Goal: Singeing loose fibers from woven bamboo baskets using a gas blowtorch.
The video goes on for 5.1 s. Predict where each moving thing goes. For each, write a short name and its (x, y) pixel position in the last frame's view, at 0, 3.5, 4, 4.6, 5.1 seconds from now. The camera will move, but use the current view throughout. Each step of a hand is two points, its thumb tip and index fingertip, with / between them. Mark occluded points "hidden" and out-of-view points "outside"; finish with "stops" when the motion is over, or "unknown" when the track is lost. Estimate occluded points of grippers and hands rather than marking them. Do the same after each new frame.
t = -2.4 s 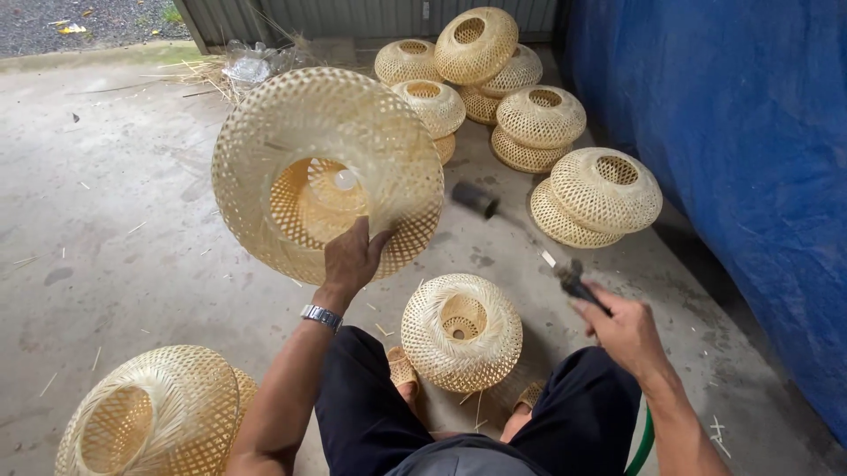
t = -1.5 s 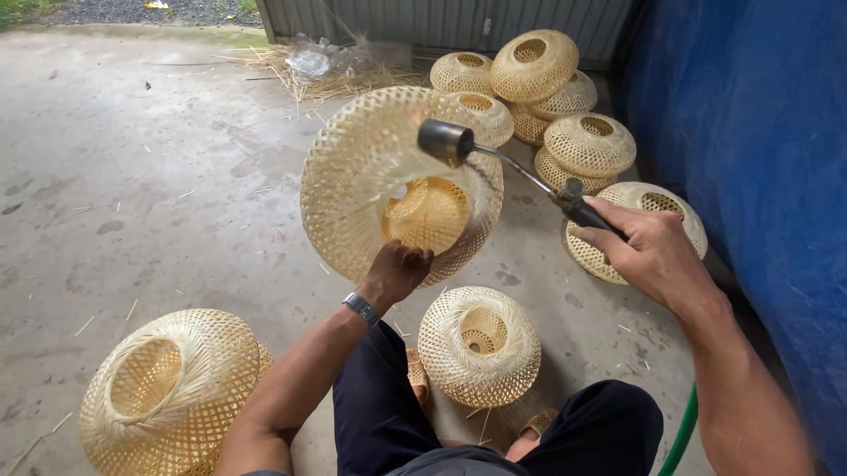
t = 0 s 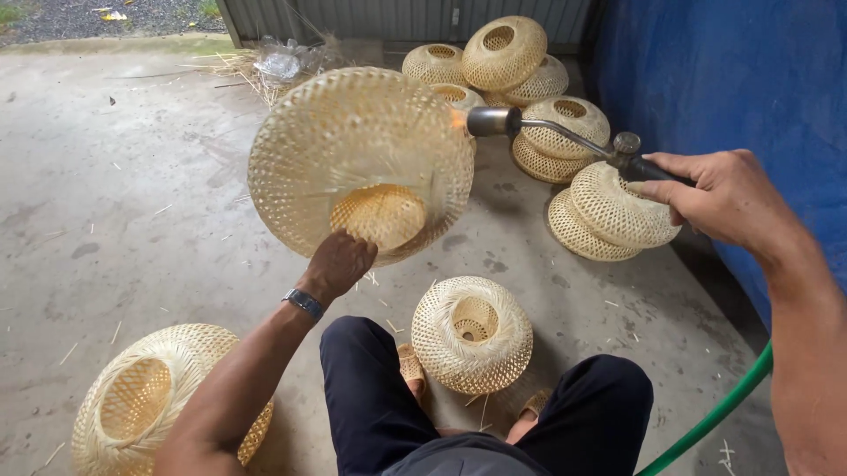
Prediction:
gas blowtorch: (582, 140) (552, 193) (579, 214) (622, 249) (666, 266)
woven bamboo basket: (361, 165) (109, 387) (116, 381) (106, 368) hidden
left hand: (363, 258)/(360, 258) (176, 347)/(137, 356) (192, 319)/(116, 327) (470, 336)/(465, 305) (484, 369)/(484, 332)
right hand: (645, 196)/(649, 174) (574, 230)/(578, 221) unknown

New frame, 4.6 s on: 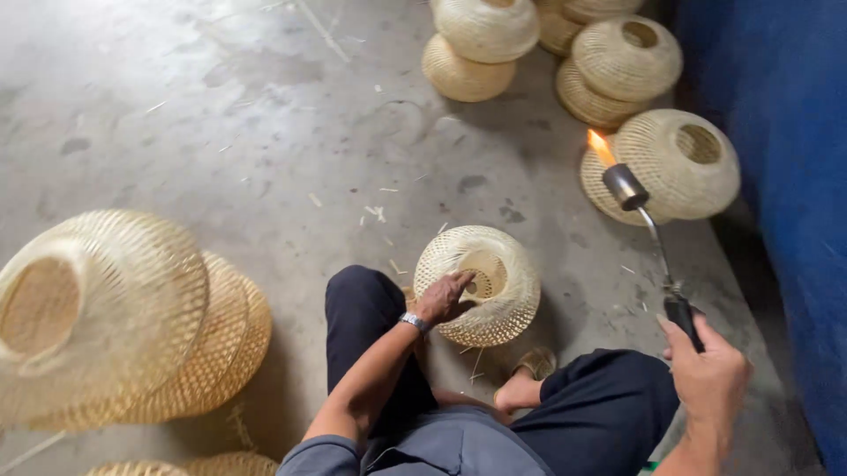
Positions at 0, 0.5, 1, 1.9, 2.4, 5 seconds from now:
gas blowtorch: (658, 245) (703, 267) (612, 178) (467, 168) (464, 195) hidden
woven bamboo basket: (678, 163) (678, 163) (678, 163) (678, 163) (674, 143) (463, 284)
left hand: (471, 305)/(470, 272) (481, 333)/(486, 297) (556, 250)/(560, 250) (488, 206)/(492, 208) (482, 238)/(489, 233) unknown
right hand: (665, 324)/(679, 311) (702, 346)/(728, 339) (619, 236)/(635, 221) (615, 165)/(641, 149) (632, 169)/(672, 146) (591, 202)/(621, 182)

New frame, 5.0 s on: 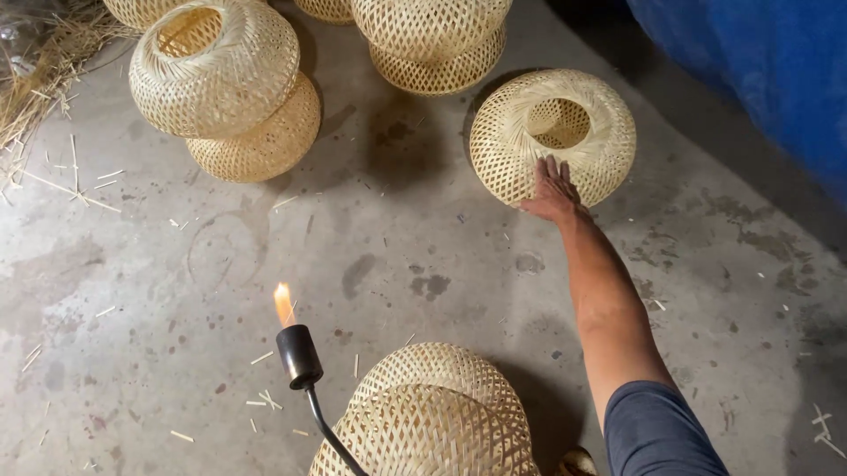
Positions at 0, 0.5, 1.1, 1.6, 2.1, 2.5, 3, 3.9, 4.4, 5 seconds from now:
gas blowtorch: hidden hidden (342, 418) outside outside outside outside outside outside outside
woven bamboo basket: (553, 139) (556, 137) (562, 184) (578, 298) outside outside outside outside outside outside
right hand: (519, 206)/(542, 156) (515, 204)/(543, 166) (526, 245)/(541, 219) (543, 356)/(562, 324) outside outside outside outside outside outside

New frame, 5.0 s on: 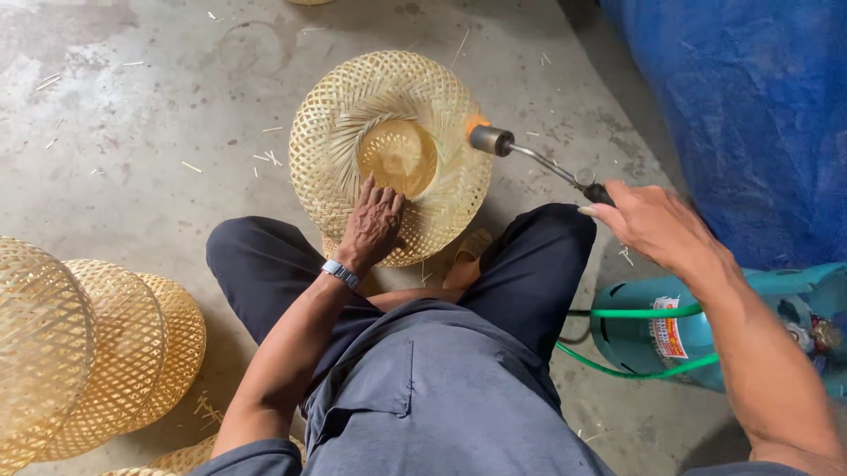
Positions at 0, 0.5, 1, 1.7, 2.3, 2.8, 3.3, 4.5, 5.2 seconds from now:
gas blowtorch: (549, 165) (546, 171) (534, 187) (550, 176) (577, 149) (580, 156) (570, 135) (540, 114) (547, 62)
woven bamboo basket: (392, 157) (385, 168) (378, 170) (365, 126) (357, 105) (345, 100) (344, 97) (354, 96) (377, 119)
left hand: (404, 243)/(399, 199) (406, 246)/(393, 206) (413, 239)/(398, 188) (396, 222)/(391, 190) (374, 215)/(370, 187) (359, 223)/(356, 189) (357, 210)/(361, 189) (385, 190)/(384, 182) (398, 202)/(395, 197)
right hand: (590, 205)/(619, 203) (583, 217)/(610, 210) (576, 228)/(599, 220) (582, 229)/(595, 213) (609, 211)/(622, 204) (613, 218)/(622, 214) (607, 201)/(623, 197) (584, 181)/(595, 146) (593, 125)/(612, 105)

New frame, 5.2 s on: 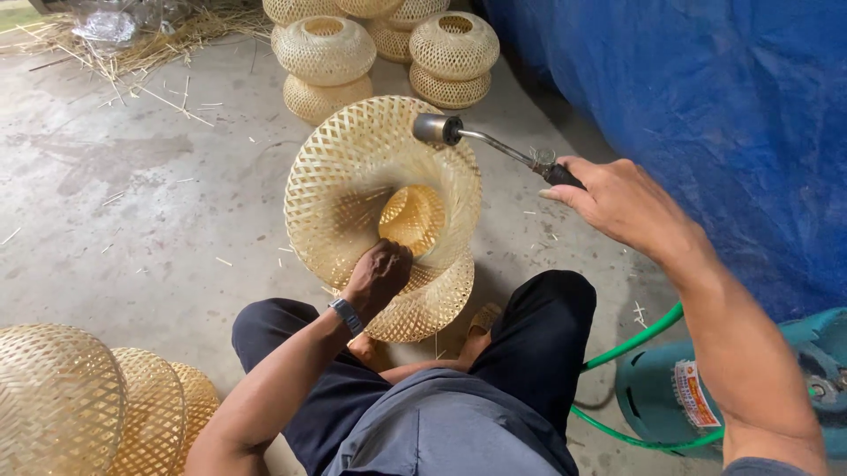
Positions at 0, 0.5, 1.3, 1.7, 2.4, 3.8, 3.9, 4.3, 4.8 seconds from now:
gas blowtorch: (507, 149) (465, 154) (478, 223) (466, 231) (485, 236) (513, 222) (503, 241) (527, 233) (509, 242)
woven bamboo basket: (383, 198) (402, 202) (403, 224) (396, 236) (384, 240) (353, 178) (365, 191) (401, 237) (373, 215)
left hand: (402, 266)/(399, 262) (413, 268)/(411, 264) (417, 266)/(420, 257) (446, 276)/(429, 237) (446, 264)/(421, 235) (419, 250)/(398, 216) (431, 244)/(401, 215) (435, 263)/(405, 221) (409, 278)/(392, 252)
right hand: (547, 192)/(563, 177) (517, 190)/(526, 152) (514, 264)/(521, 240) (500, 272)/(510, 248) (521, 274)/(532, 249) (549, 275)/(562, 251) (545, 282)/(554, 257) (553, 280)/(568, 262) (543, 293)/(554, 268)

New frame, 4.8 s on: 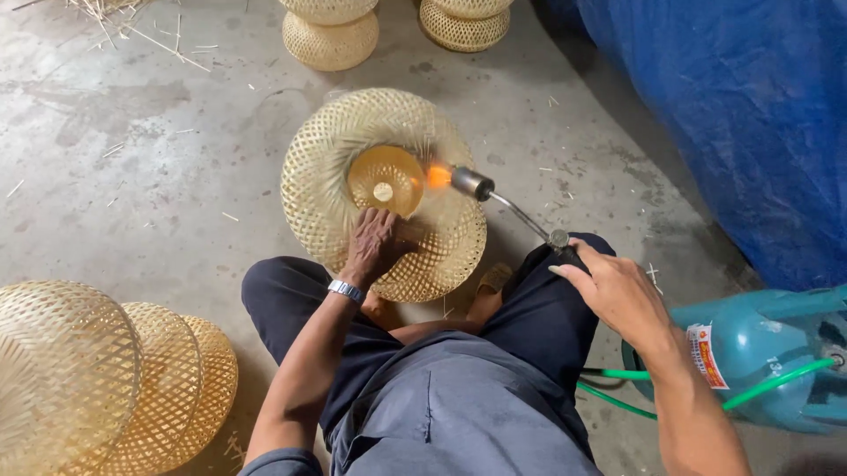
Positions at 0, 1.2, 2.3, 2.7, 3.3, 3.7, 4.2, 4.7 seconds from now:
gas blowtorch: (524, 218) (669, 119) (597, 130) (522, 148) (460, 177) (450, 177) (465, 166) (481, 163)
woven bamboo basket: (380, 185) (388, 76) (342, 90) (363, 127) (362, 173) (361, 179) (372, 165) (401, 114)
left hand: (417, 251)/(399, 224) (459, 174)/(414, 147) (404, 211)/(379, 187) (414, 228)/(394, 202) (446, 224)/(429, 193) (446, 222)/(438, 220) (435, 227)/(434, 216) (426, 222)/(421, 218)
right hand: (558, 273)/(570, 246) (665, 216)/(674, 197) (627, 201)/(632, 177) (574, 225)/(589, 191) (494, 245)/(509, 208) (490, 241)/(500, 202) (494, 228)/(505, 186) (520, 194)/(528, 182)

